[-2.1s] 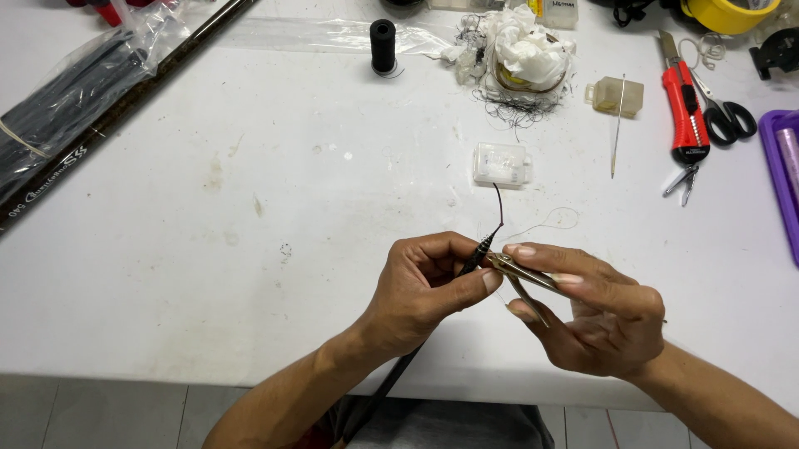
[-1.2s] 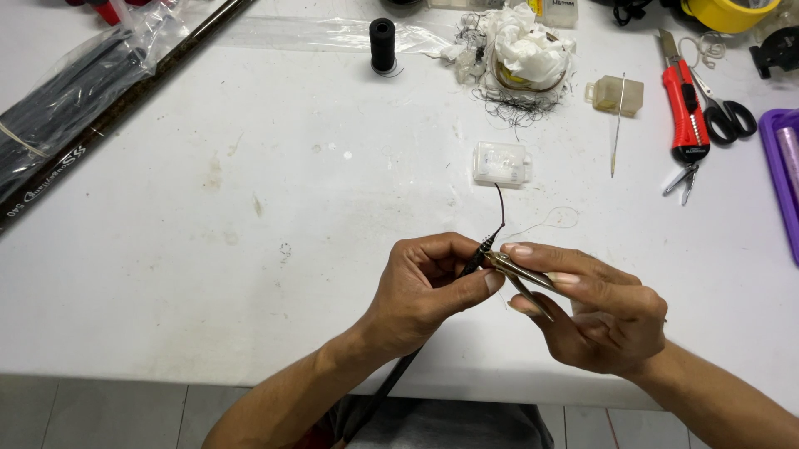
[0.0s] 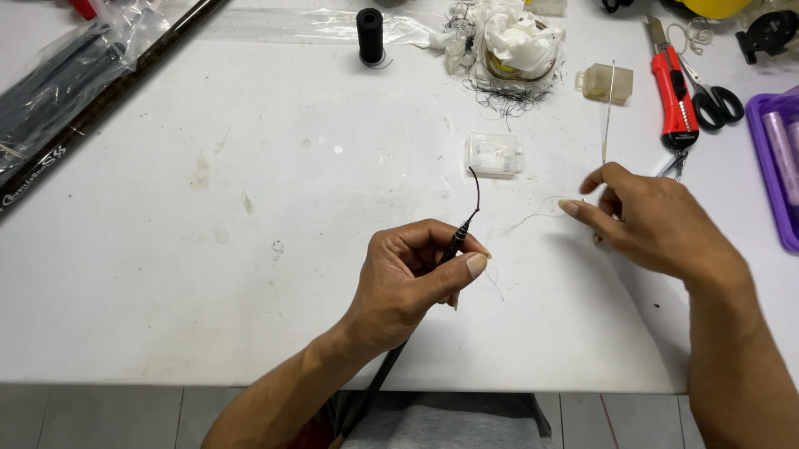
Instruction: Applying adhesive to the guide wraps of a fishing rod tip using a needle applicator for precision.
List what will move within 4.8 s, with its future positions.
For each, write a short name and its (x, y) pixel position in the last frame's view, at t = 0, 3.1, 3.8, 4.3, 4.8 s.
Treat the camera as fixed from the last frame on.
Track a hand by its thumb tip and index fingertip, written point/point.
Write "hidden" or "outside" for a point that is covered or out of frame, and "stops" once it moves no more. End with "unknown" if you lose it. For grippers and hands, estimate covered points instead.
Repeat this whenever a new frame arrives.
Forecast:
black telescopic fishing rod: (390, 362) (378, 353) (383, 367) (417, 355) (455, 317)
metal nail clipper: (598, 232) (609, 220) stops
thin wrapping thread: (493, 284) (504, 293) (524, 258) hidden hidden
left hand: (481, 261)/(480, 260) (447, 226)/(449, 228) (459, 224)/(472, 218) (436, 209)/(480, 219) (461, 228)/(492, 248)
right hand: (567, 210)/(586, 204) (718, 256)/(680, 200) (532, 251)/(520, 253) (487, 268)/(469, 265) (559, 175)/(548, 173)

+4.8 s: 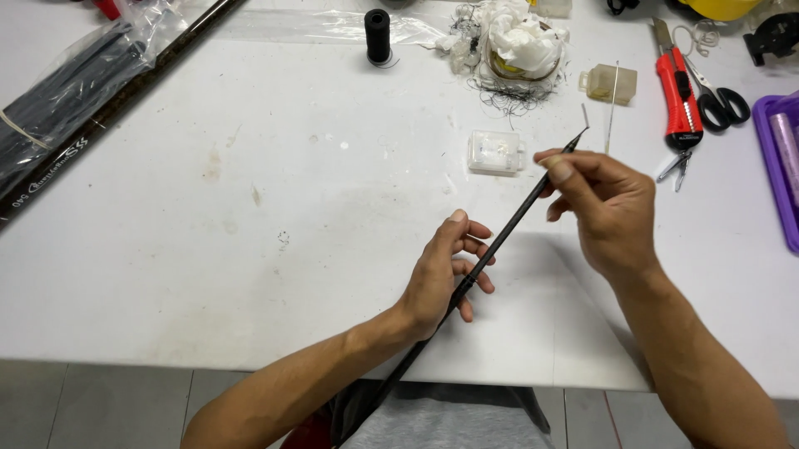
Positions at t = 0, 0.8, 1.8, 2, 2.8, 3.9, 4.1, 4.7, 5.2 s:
black telescopic fishing rod: (452, 303) (512, 257) (473, 290) (475, 292) (460, 284) (456, 291) stops
thin wrapping thread: hidden (593, 299) (575, 280) (575, 280) (557, 221) (537, 252) stops
left hand: (459, 216)/(490, 238) (515, 269)/(516, 270) (506, 275)/(526, 225) (509, 277)/(522, 222) (501, 262)/(500, 241) (495, 260)/(493, 223) (497, 261)/(498, 224) stops
right hand: (556, 166)/(545, 164) (642, 125)/(634, 128) (563, 220)/(556, 218) (563, 220)/(556, 216) (571, 231)/(569, 227) (552, 256)/(557, 261) (550, 253)/(553, 256) (547, 252)/(552, 257) (552, 248)/(555, 251)

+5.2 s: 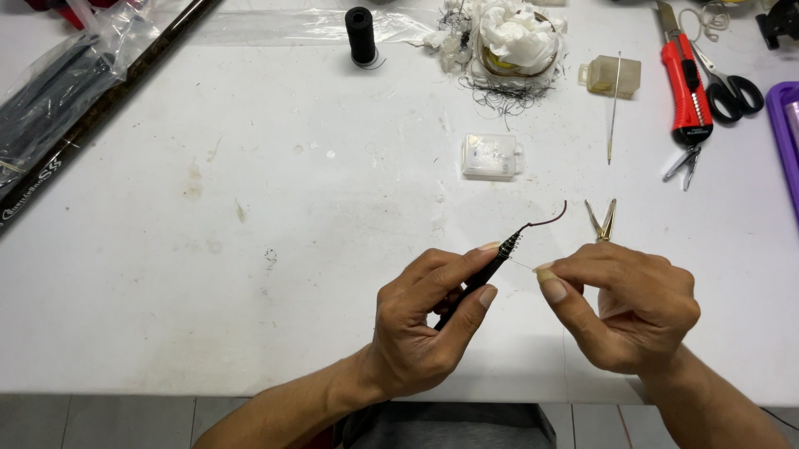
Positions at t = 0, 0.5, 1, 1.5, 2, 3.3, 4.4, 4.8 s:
black telescopic fishing rod: (442, 324) (442, 328) (438, 329) (437, 327) (437, 318) (425, 301) (425, 308) (425, 309)
long needle applicator: (614, 107) (614, 107) (614, 107) (614, 107) (614, 107) (554, 175) (589, 248) (558, 260)
thin wrapping thread: (531, 268) (530, 265) (499, 284) (490, 286) (472, 331) (485, 352) stops
left hand: (485, 288)/(489, 251) (489, 298)/(493, 258) (487, 296)/(488, 256) (498, 306)/(479, 248) (475, 283)/(478, 240) (461, 266)/(460, 223) (465, 273)/(463, 227) (465, 274)/(465, 231)
right hand: (549, 269)/(551, 272) (545, 264)/(548, 267) (495, 295)/(500, 295) (487, 324)/(499, 331) (471, 333)/(479, 337) (569, 181)/(576, 189) (639, 255)/(648, 250) (606, 267)/(622, 265)

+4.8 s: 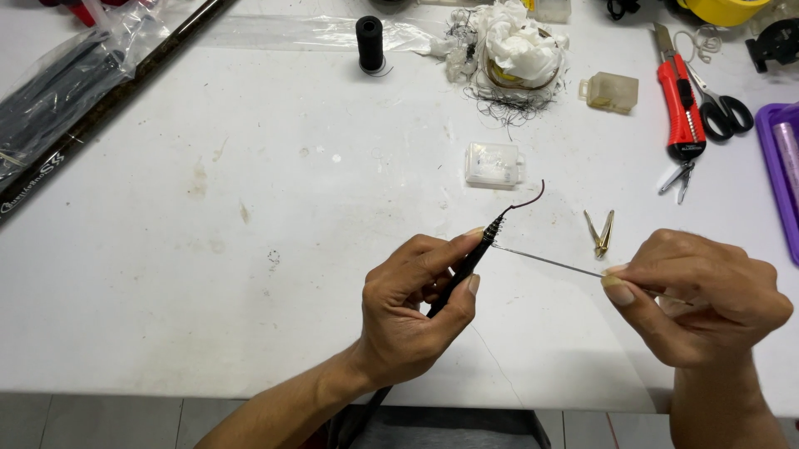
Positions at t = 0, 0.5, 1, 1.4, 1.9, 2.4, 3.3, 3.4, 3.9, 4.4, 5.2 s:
black telescopic fishing rod: (433, 312) (432, 313) (432, 314) (433, 316) (434, 320) (433, 320) (406, 379) (408, 377) (352, 363) (244, 272) (271, 247)
metal nail clipper: (599, 236) (599, 236) (599, 236) (599, 236) (599, 236) (599, 236) (592, 227) (594, 225) (607, 207) (633, 194) (559, 245)
long needle applicator: (564, 266) (565, 268) (586, 252) (650, 113) (616, 123) stops
thin wrapping thread: (496, 359) (494, 360) (495, 361) (496, 364) (497, 367) (495, 368) (506, 344) (507, 344) (505, 332) (493, 332) (505, 325)
left hand: (473, 278)/(475, 235) (473, 279)/(475, 236) (473, 279)/(475, 236) (473, 281)/(475, 237) (474, 287)/(479, 240) (475, 285)/(477, 239) (489, 283)/(482, 244) (488, 282)/(481, 259) (489, 278)/(489, 276) (461, 259)/(468, 246) (470, 257)/(463, 257)
right hand: (609, 274)/(625, 273) (609, 276)/(625, 275) (633, 258)/(645, 258) (656, 145)/(661, 154) (613, 136)/(618, 149) (606, 193)/(622, 201) (590, 220)/(599, 233) (589, 217)/(597, 233) (591, 199)/(603, 220) (641, 200)/(673, 140) (563, 273)/(589, 230)

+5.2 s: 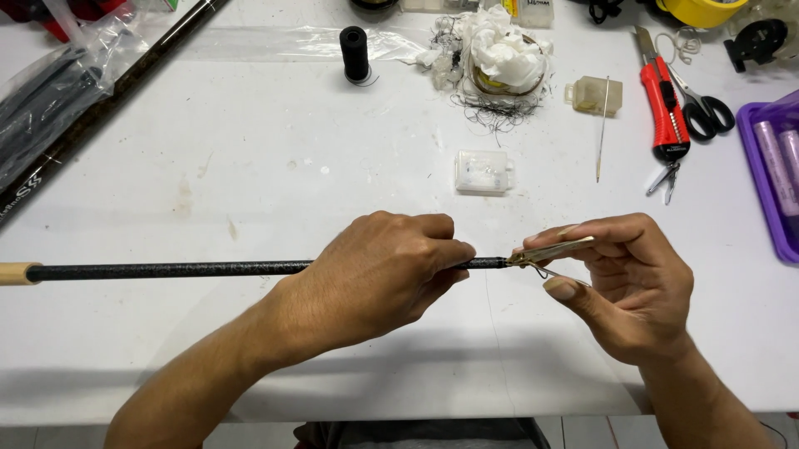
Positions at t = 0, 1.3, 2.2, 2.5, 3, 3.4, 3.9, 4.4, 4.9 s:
black telescopic fishing rod: (256, 268) (260, 267) (260, 266) (256, 275) (414, 262) (358, 411) (418, 374) (422, 365) (420, 364)
metal nail clipper: (547, 257) (551, 265) (578, 200) (573, 215) stops
thin wrapping thread: (497, 337) (500, 341) (500, 337) (501, 333) (521, 287) (534, 253) (552, 275) (548, 281) (544, 276)
left hand: (459, 269)/(452, 269) (463, 270)/(472, 264) (462, 264)/(467, 260) (464, 261)/(469, 253) (468, 251)/(471, 239) (483, 292)/(499, 269) (479, 300)/(476, 284) (469, 298)/(471, 285) (464, 304)/(480, 290)
right hand: (552, 284)/(576, 240) (557, 292)/(582, 253) (569, 219)/(599, 187) (556, 208)/(576, 190) (537, 284)/(469, 242) (574, 270)/(547, 268) (595, 286)/(588, 284) (594, 296)/(588, 289) (582, 281)/(578, 280)

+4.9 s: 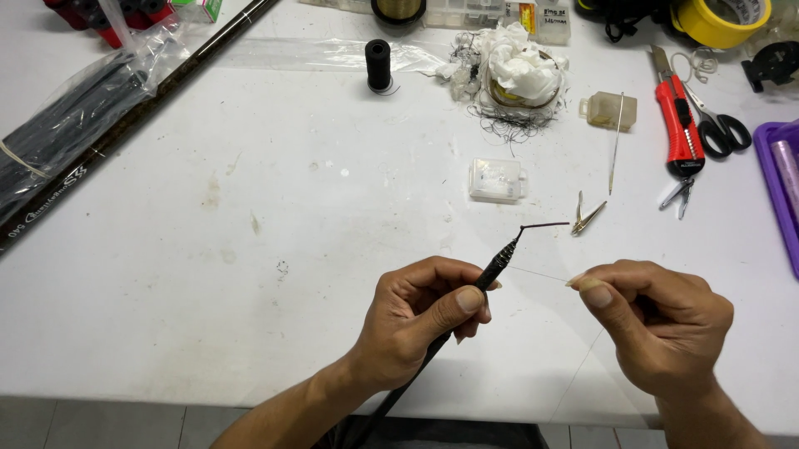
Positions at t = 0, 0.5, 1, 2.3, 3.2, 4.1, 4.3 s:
left hand: (475, 297)/(490, 285) (479, 303)/(478, 280) (471, 298)/(474, 282) (468, 294)/(478, 274) (470, 297)/(477, 281) (458, 285)/(476, 266) (473, 302)/(460, 279)

